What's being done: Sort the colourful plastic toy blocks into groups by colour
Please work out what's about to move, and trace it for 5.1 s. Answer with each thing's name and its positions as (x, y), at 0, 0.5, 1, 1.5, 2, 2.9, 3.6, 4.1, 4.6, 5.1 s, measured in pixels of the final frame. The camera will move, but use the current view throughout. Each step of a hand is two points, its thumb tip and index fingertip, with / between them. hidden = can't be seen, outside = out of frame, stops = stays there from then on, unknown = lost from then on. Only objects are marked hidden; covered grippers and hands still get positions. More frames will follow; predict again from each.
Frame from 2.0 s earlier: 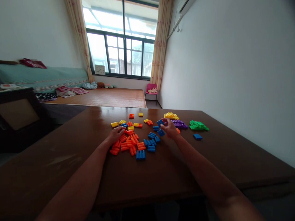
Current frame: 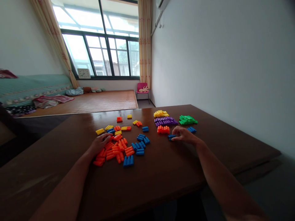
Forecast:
blue toy block: (172, 137) (193, 124) (192, 128) (190, 128) (190, 128) hidden hidden hidden hidden hidden
blue toy block: (141, 138) (141, 138) (141, 138) (141, 138) (143, 135) (186, 129) hidden hidden hidden hidden
blue toy block: (145, 129) (145, 129) (145, 129) (145, 129) (145, 129) (145, 129) (144, 130) (179, 114) (198, 129) (195, 131)
right hand: (173, 141)/(173, 136) (190, 126)/(193, 124) (190, 129)/(195, 129) (161, 134)/(160, 133) (142, 136)/(143, 133) (184, 130)/(185, 129) (147, 131)/(143, 127) (177, 118)/(179, 114) (201, 128)/(201, 129) (204, 126)/(203, 124)

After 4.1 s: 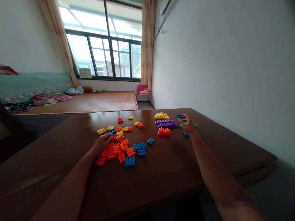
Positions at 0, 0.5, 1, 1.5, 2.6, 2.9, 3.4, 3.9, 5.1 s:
blue toy block: (180, 117) (199, 132) (196, 134) (196, 134) (196, 134) hidden hidden hidden hidden
blue toy block: (142, 153) (142, 153) (142, 153) (142, 153) (158, 147) (194, 121) (196, 129) stops
blue three-peg block: (130, 162) (130, 162) (130, 162) (130, 162) (130, 162) (130, 162) (130, 162) (130, 162) (197, 139)
right hand: (178, 120)/(180, 117) (200, 131)/(200, 132) (204, 130)/(203, 128) (151, 146)/(148, 141) (158, 149)/(158, 144) (192, 122)/(193, 121) (196, 128)/(198, 129) (195, 124)/(195, 123) (196, 140)/(197, 137)

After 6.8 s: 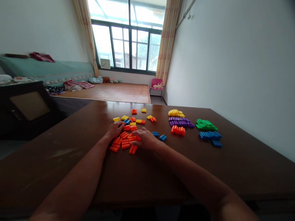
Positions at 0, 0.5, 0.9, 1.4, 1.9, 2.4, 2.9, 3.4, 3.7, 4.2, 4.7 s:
orange toy block: (134, 138) (155, 120) (189, 131) (185, 130) (185, 130) (185, 130) (186, 132) (188, 134) stops
orange toy block: hidden (134, 128) (134, 128) (134, 128) (134, 128) (134, 128) (134, 128) (134, 128) (134, 128) (175, 138) (178, 136)
right hand: (133, 142)/(133, 135) (159, 121)/(158, 120) (191, 128)/(191, 130) (182, 133)/(185, 127) (185, 135)/(185, 128) (183, 128)/(180, 123) (175, 132)/(171, 133) (146, 129)/(144, 129) (132, 130)/(134, 126) (176, 140)/(173, 137) (179, 138)/(177, 135)

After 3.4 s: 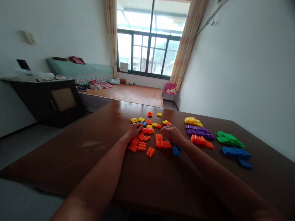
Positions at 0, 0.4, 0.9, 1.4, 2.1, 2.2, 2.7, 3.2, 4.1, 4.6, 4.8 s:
orange toy block: (151, 131) (151, 130) (194, 148) (197, 145) hidden hidden hidden hidden (197, 145) stops
orange toy block: (150, 115) (150, 115) (150, 115) (150, 115) (150, 115) (150, 114) (155, 118) (184, 138) (201, 142) stops
right hand: (163, 133)/(161, 132) (149, 132)/(150, 128) (195, 149)/(191, 145) (199, 148)/(196, 144) (153, 118)/(152, 114) (150, 117)/(149, 113) (154, 120)/(154, 115) (183, 141)/(183, 137) (202, 147)/(199, 140) stops

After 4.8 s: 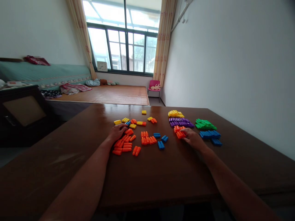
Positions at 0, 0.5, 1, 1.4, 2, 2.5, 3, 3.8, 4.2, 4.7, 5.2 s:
orange toy block: (129, 131) (129, 131) (137, 129) (190, 133) (187, 135) (184, 137) (184, 137) hidden hidden hidden hidden
orange toy block: (127, 147) (127, 147) (127, 147) (127, 147) (127, 147) (127, 147) (125, 147) (191, 131) (190, 133) (188, 133) (187, 134)
orange toy block: (117, 152) (117, 152) (117, 152) (117, 152) (117, 152) (117, 152) (117, 152) (117, 152) (117, 152) (117, 152) (113, 157)
left hand: (126, 127)/(128, 126) (122, 125)/(125, 124) (123, 126)/(125, 124) (124, 126)/(126, 125) (124, 127)/(126, 126) (123, 126)/(126, 125) (123, 126)/(126, 125) (124, 126)/(126, 125) (125, 127)/(126, 125) (124, 127)/(126, 125) (121, 124)/(123, 122)
right hand: (184, 138)/(181, 132) (145, 132)/(140, 130) (137, 132)/(136, 129) (189, 136)/(191, 133) (188, 139)/(189, 136) (131, 141)/(130, 139) (124, 153)/(119, 147) (191, 133)/(189, 128) (189, 137)/(187, 131) (183, 132)/(183, 128) (115, 163)/(116, 157)

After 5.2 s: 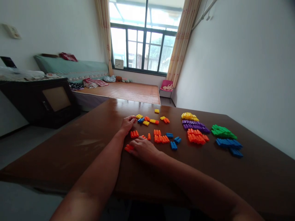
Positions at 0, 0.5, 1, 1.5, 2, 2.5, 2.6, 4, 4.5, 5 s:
orange toy block: (129, 148) (136, 142) stops
orange toy block: (142, 139) (142, 139) (208, 137) (209, 144) (208, 144) (208, 144) (208, 144) (208, 144) (208, 144) hidden
orange toy block: (158, 139) (158, 139) (158, 139) (158, 139) (158, 139) (157, 138) (158, 137) (208, 131) (205, 135) hidden
right hand: (130, 153)/(131, 148) (143, 144)/(139, 138) (207, 141)/(202, 135) (210, 147)/(209, 142) (183, 138)/(177, 134) (159, 143)/(157, 138) (160, 142)/(158, 137) (210, 133)/(206, 130) (206, 138)/(202, 131) (180, 125)/(175, 121)

